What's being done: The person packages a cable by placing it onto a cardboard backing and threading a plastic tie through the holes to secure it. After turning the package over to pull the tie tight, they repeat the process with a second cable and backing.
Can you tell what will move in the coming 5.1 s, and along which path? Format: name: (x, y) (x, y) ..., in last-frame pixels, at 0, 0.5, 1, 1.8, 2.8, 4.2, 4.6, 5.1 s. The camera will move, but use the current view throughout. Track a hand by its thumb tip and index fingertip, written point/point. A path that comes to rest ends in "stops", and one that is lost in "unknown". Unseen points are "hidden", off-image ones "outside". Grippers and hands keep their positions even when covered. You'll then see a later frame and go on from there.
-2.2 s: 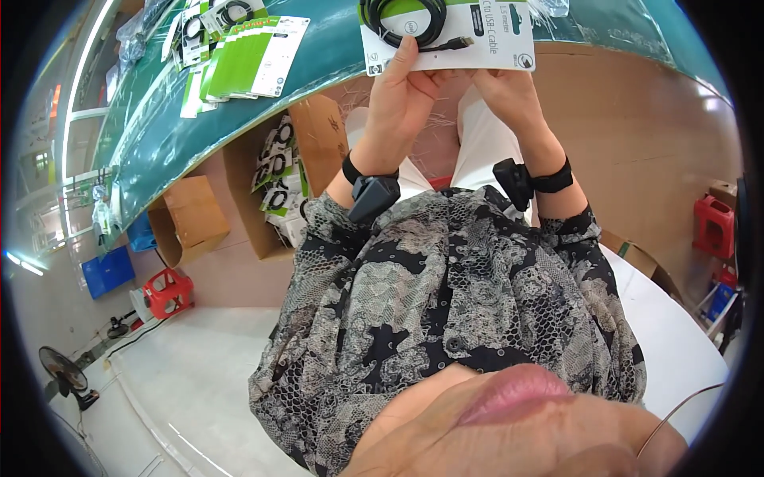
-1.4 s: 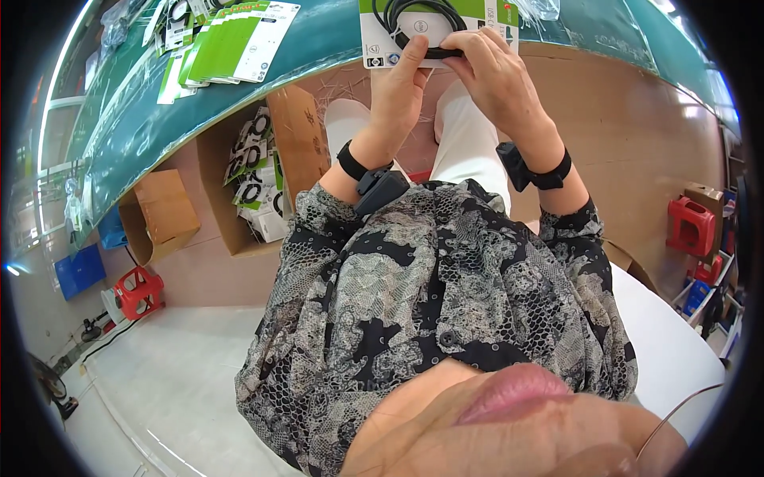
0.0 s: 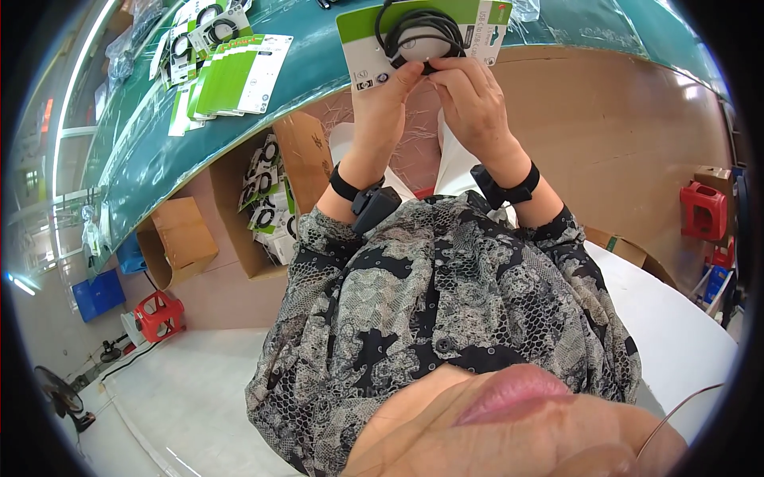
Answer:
green and white backing card: (424, 36) (468, 83) (471, 82) (481, 88) (439, 30) (416, 34) stops
coiled black USB cable: (424, 36) (503, 105) (512, 103) (542, 175) (428, 26) (412, 31) stops
white plastic zip tie: hidden hidden hidden hidden (469, 53) (436, 54) stops
left hand: (415, 67)/(405, 48) (449, 101)/(444, 68) (453, 96)/(447, 63) (440, 93)/(464, 72) (426, 57)/(419, 41) (409, 49)/(400, 31) stops
right hand: (440, 83)/(438, 76) (448, 105)/(453, 87) (446, 109)/(452, 81) (455, 138)/(448, 99) (478, 72)/(475, 53) (456, 53)/(462, 55) (441, 56)/(438, 47) (446, 57)/(443, 49)

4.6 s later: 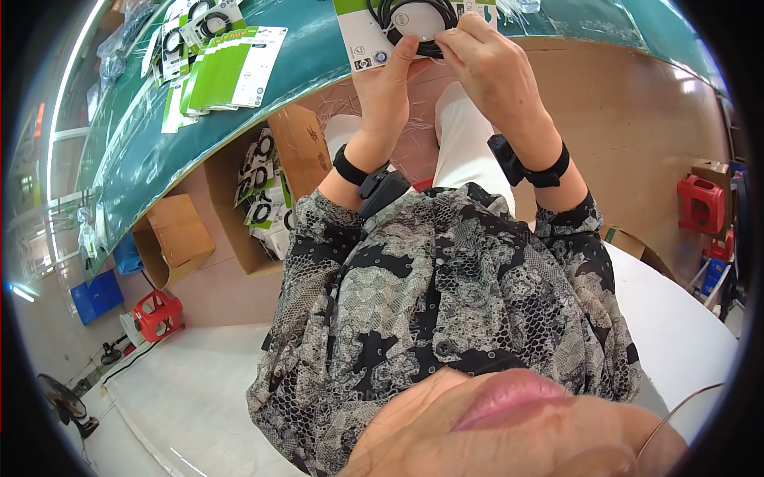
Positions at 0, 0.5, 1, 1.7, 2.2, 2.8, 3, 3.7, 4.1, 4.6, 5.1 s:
green and white backing card: (414, 24) (416, 23) (416, 23) (404, 26) (424, 31) (443, 42) (450, 46) (450, 42) (435, 41) (440, 47) (429, 44)
coiled black USB cable: (414, 21) (416, 20) (416, 20) (397, 24) (400, 26) (419, 37) (425, 39) (430, 35) (419, 36) (424, 44) (412, 40)
white plastic zip tie: (437, 43) (437, 44) (437, 42) (421, 53) (419, 63) (428, 77) (429, 81) (441, 70) (429, 65) (432, 73) (422, 70)
left hand: (412, 41)/(399, 24) (415, 41)/(402, 24) (416, 41)/(404, 26) (396, 40)/(392, 26) (387, 47)/(399, 38) (401, 55)/(419, 47) (405, 56)/(421, 48) (416, 52)/(428, 42) (412, 54)/(419, 41) (414, 58)/(418, 48) (404, 60)/(401, 52)
right hand: (444, 46)/(441, 37) (448, 47)/(445, 39) (448, 44)/(446, 37) (478, 6)/(476, 2) (477, 29)/(478, 17) (466, 64)/(457, 28) (452, 63)/(452, 29) (444, 64)/(443, 38) (431, 61)/(433, 37) (443, 71)/(450, 39) (453, 62)/(452, 44)

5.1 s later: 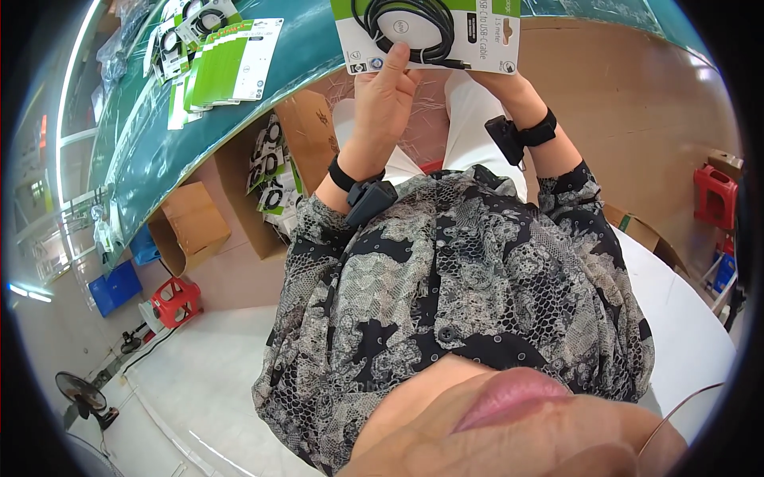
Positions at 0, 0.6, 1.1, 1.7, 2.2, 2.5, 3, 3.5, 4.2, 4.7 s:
green and white backing card: (427, 29) (430, 30) (404, 23) (397, 22) (403, 27) (402, 33) (398, 38) (401, 37) (391, 35) (409, 36)
coiled black USB cable: (407, 26) (400, 25) (387, 20) (376, 22) (403, 26) (405, 37) (408, 41) (404, 38) (394, 35) (400, 33)
white plastic zip tie: (421, 56) (405, 55) (406, 43) (387, 41) (413, 54) (411, 60) (420, 60) (420, 58) (415, 59) (411, 59)
left hand: (399, 48)/(396, 40) (390, 44)/(392, 26) (386, 37)/(381, 22) (371, 38)/(365, 23) (386, 45)/(388, 34) (380, 47)/(396, 41) (391, 56)/(393, 44) (398, 57)/(395, 44) (388, 54)/(388, 47) (393, 59)/(388, 45)
right hand: (456, 45)/(453, 27) (482, 46)/(439, 23) (433, 42)/(427, 24) (425, 74)/(422, 64) (417, 20)/outside (410, 18)/outside (403, 16)/(395, 10) (402, 27)/(396, 14) (412, 60)/(407, 51) (424, 56)/(412, 45)

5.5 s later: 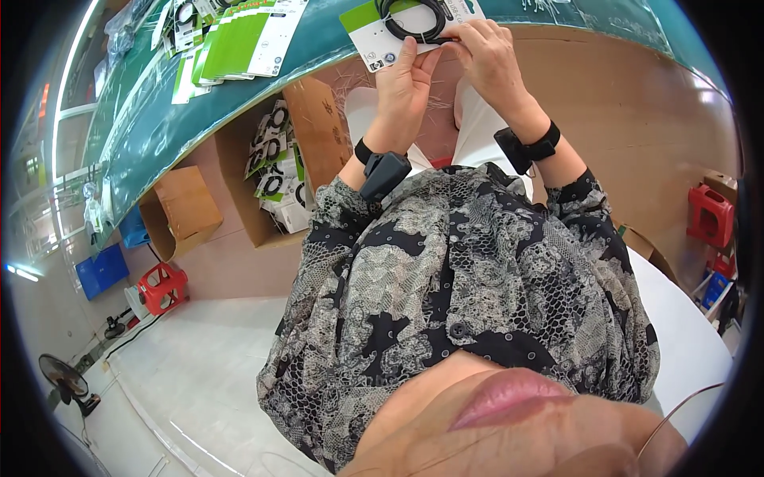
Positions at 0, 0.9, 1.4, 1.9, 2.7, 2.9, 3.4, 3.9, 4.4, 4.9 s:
green and white backing card: (412, 26) (451, 43) (460, 79) (458, 55) (448, 64) (453, 61) (454, 66) (450, 71) (447, 70) (444, 69)
coiled black USB cable: (413, 18) (460, 31) (457, 72) (462, 64) (462, 62) (459, 60) (460, 67) (454, 74) (455, 76) (459, 68)
white plastic zip tie: (423, 38) (479, 48) (482, 70) (473, 58) (455, 38) hidden hidden hidden hidden hidden
left hand: (408, 38)/(407, 25) (422, 61)/(436, 47) (419, 63)/(439, 65) (440, 75)/(448, 64) (430, 67)/(436, 54) (425, 66)/(433, 56) (433, 72)/(439, 63) (440, 82)/(443, 69) (428, 74)/(438, 69) (426, 70)/(434, 67)
right hand: (454, 46)/(452, 32) (503, 29)/(479, 26) (479, 46)/(468, 46) (452, 88)/(452, 33) (460, 73)/(473, 40) (453, 86)/(452, 60) (466, 95)/(448, 68) (452, 97)/(438, 61) (444, 98)/(439, 71) (449, 90)/(446, 67)

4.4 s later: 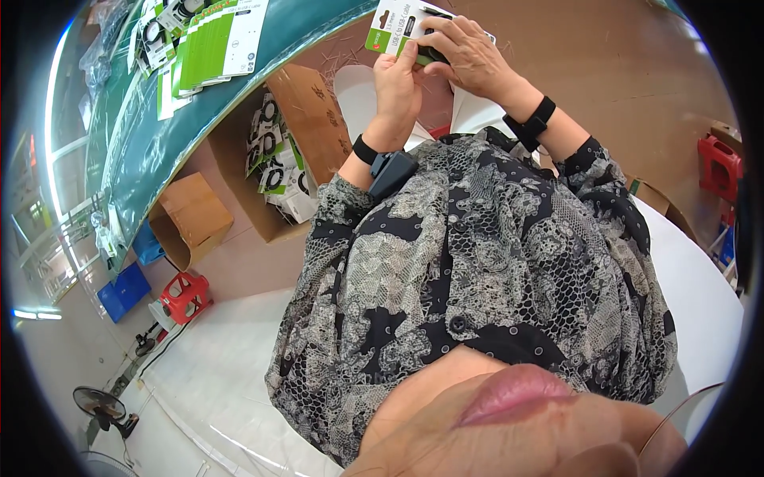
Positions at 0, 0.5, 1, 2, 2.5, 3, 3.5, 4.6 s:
green and white backing card: (427, 33) (424, 33) (419, 32) (373, 1) (399, 5) outside outside outside
coiled black USB cable: (437, 38) (440, 30) (436, 29) (386, 3) (406, 4) outside outside outside
left hand: (408, 41)/(418, 34) (405, 37)/(413, 32) (403, 36)/(410, 31) (363, 19)/(353, 10) (381, 14)/(370, 6) outside outside outside
right hand: (429, 63)/(418, 35) (433, 54)/(425, 30) (437, 50)/(428, 29) outside outside outside (464, 1)/outside (455, 2)/outside

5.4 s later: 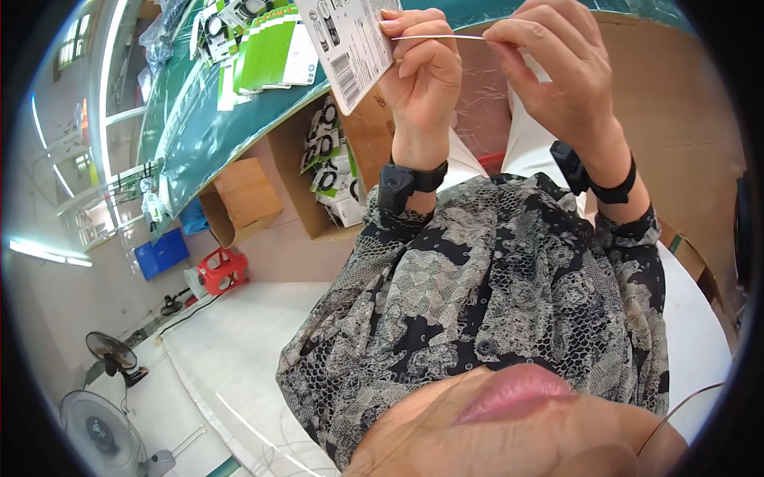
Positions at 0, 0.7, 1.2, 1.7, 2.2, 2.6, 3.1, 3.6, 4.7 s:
green and white backing card: (352, 42) (408, 38) outside outside outside outside (495, 81) (486, 127) (473, 115)
coiled black USB cable: (419, 8) (387, 23) outside outside outside outside hidden hidden hidden
white plastic zip tie: hidden hidden hidden outside outside outside outside (528, 12) outside
white plastic zip tie: (439, 37) (411, 55) (446, 43) (484, 47) (477, 31) (473, 29) hidden hidden hidden
left hand: (379, 23)/(383, 17) (398, 31)/(407, 17) (433, 6)/outside (445, 18)/(423, 0) (455, 21)/(428, 0) (449, 16)/outside (471, 92)/(451, 46) (466, 153)/(455, 78) (467, 134)/(433, 62)
right hand: (506, 35)/(506, 27) (473, 42)/(478, 36) (530, 32)/(530, 16) (487, 39)/(480, 36) (486, 46)/(480, 42) (485, 33)/(480, 31) (494, 76)/(492, 56) (527, 101)/(522, 93) (519, 102)/(520, 100)

